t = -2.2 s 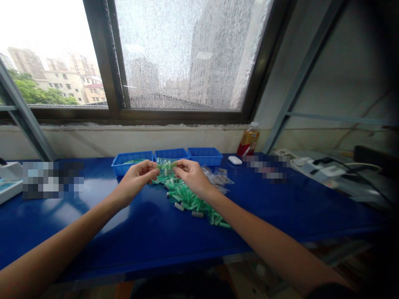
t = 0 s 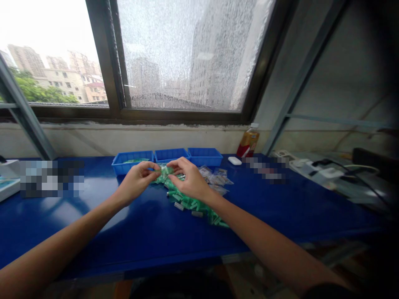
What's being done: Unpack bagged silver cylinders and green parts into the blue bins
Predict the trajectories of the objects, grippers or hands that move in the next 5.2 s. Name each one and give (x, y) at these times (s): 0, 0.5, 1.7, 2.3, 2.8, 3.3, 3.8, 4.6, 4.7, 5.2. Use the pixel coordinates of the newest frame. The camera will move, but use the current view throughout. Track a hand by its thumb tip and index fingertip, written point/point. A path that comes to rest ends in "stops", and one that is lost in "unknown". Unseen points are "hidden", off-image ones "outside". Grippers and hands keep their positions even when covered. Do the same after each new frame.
small green bag of cylinders: (164, 172) (164, 168) (163, 170) (161, 167) (165, 169) (158, 166) (164, 173) (164, 173) (165, 172) (161, 174)
left hand: (162, 173)/(160, 172) (160, 175)/(160, 168) (162, 172)/(163, 171) (161, 171)/(159, 170) (164, 173)/(160, 161) (155, 164)/(157, 154) (165, 176)/(162, 169) (160, 166)/(160, 171) (158, 165)/(159, 172) (155, 161)/(163, 176)
right hand: (172, 176)/(166, 168) (174, 171)/(174, 174) (167, 171)/(172, 165) (173, 172)/(167, 172) (167, 171)/(165, 173) (168, 173)/(169, 168) (162, 182)/(163, 174) (168, 170)/(170, 162) (171, 170)/(171, 163) (171, 175)/(167, 174)

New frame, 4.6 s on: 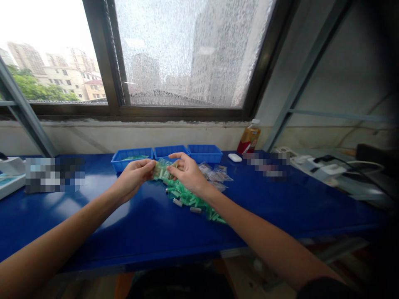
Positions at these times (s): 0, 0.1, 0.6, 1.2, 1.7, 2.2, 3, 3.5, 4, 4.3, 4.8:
small green bag of cylinders: (162, 169) (164, 168) (159, 170) (136, 152) hidden hidden hidden hidden hidden hidden hidden
left hand: (158, 163)/(158, 168) (156, 161)/(157, 168) (153, 158)/(162, 172) (136, 148)/(132, 150) (152, 160)/(150, 161) (165, 170)/(161, 172) (166, 164)/(171, 180) (168, 167)/(163, 178) (163, 167)/(163, 165) (162, 169)/(165, 171) (162, 164)/(164, 173)
right hand: (167, 167)/(169, 158) (170, 166)/(169, 160) (169, 172)/(165, 170) (171, 167)/(170, 164) (178, 172)/(177, 170) (177, 172)/(177, 171) (177, 174)/(166, 169) unknown

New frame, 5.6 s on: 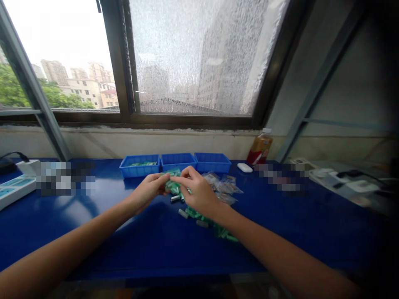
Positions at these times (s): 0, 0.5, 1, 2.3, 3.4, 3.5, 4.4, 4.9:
left hand: (170, 171)/(172, 182) (175, 192)/(180, 187) (168, 175)/(168, 180) (169, 173)/(174, 184) (164, 169)/(174, 187) (166, 172)/(172, 182) (162, 167)/(171, 180) (165, 180)/(174, 179)
right hand: (181, 184)/(169, 179) (180, 175)/(178, 184) (180, 183)/(171, 178) (182, 181)/(172, 177) (182, 183)/(174, 184) (183, 183)/(174, 183) (184, 178)/(176, 171) (181, 171)/(179, 182)

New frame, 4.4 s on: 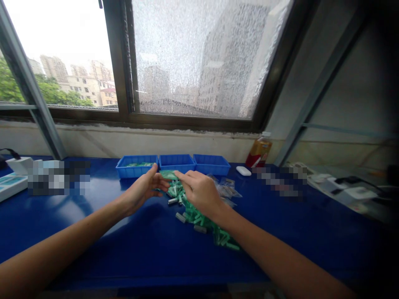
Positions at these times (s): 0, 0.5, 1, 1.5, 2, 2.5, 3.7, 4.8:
small green bag of cylinders: (170, 176) (176, 181) (199, 157) (185, 149) hidden hidden hidden hidden
small green bag of cylinders: hidden hidden (161, 185) (162, 183) (164, 175) (173, 176) (175, 181) hidden
left hand: (161, 168)/(170, 182) (163, 182)/(173, 181) (160, 191)/(160, 180) (158, 182)/(165, 179) (155, 172)/(159, 174) (163, 170)/(168, 181) (167, 184)/(171, 184) (157, 188)/(160, 184)
right hand: (183, 180)/(174, 173) (181, 174)/(177, 184) (201, 161)/(199, 156) (186, 153)/(184, 148) (173, 164)/(170, 177) (178, 178)/(172, 175) (178, 171)/(174, 184) (178, 182)/(177, 180)

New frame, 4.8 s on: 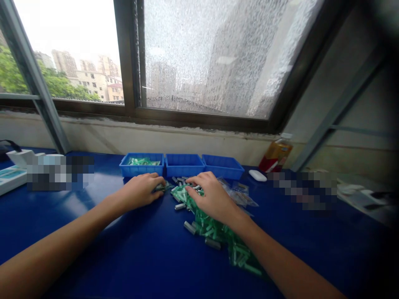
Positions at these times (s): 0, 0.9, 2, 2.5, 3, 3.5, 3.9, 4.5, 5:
small green bag of cylinders: (166, 189) (177, 184) (164, 159) hidden hidden hidden hidden hidden hidden
small green bag of cylinders: hidden hidden hidden (189, 195) (192, 190) (201, 185) (197, 185) (198, 187) (204, 192)
left hand: (163, 192)/(165, 186) (175, 176)/(176, 189) (161, 165)/(158, 171) (187, 194)/(178, 190) (188, 190)/(188, 183) (191, 179)/(191, 187) (194, 189)/(190, 187) (192, 182)/(197, 198) (194, 200)/(198, 201)
right hand: (187, 187)/(185, 184) (188, 191)/(173, 184) (187, 185)/(178, 181) (202, 187)/(199, 186) (199, 193)/(197, 184) (213, 187)/(206, 185) (210, 190)/(201, 192) (214, 189)/(204, 185) (205, 186)/(200, 194)

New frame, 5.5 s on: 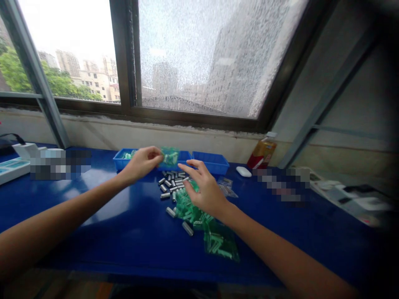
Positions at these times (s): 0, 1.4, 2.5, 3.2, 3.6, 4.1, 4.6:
pile of green bags: (196, 213) (207, 219) (188, 198) (178, 199) stops
left hand: (163, 158)/(161, 160) (194, 253)/(208, 232) (180, 187)/(190, 187) (173, 170)/(173, 176) (170, 183)/(177, 180) (168, 169)/(170, 180) (169, 185)/(178, 186)
right hand: (189, 180)/(179, 167) (216, 232)/(196, 194) (191, 179)/(184, 177) (184, 184)/(178, 187) (182, 173)/(182, 189) (185, 182)/(173, 174) (185, 171)/(181, 183)

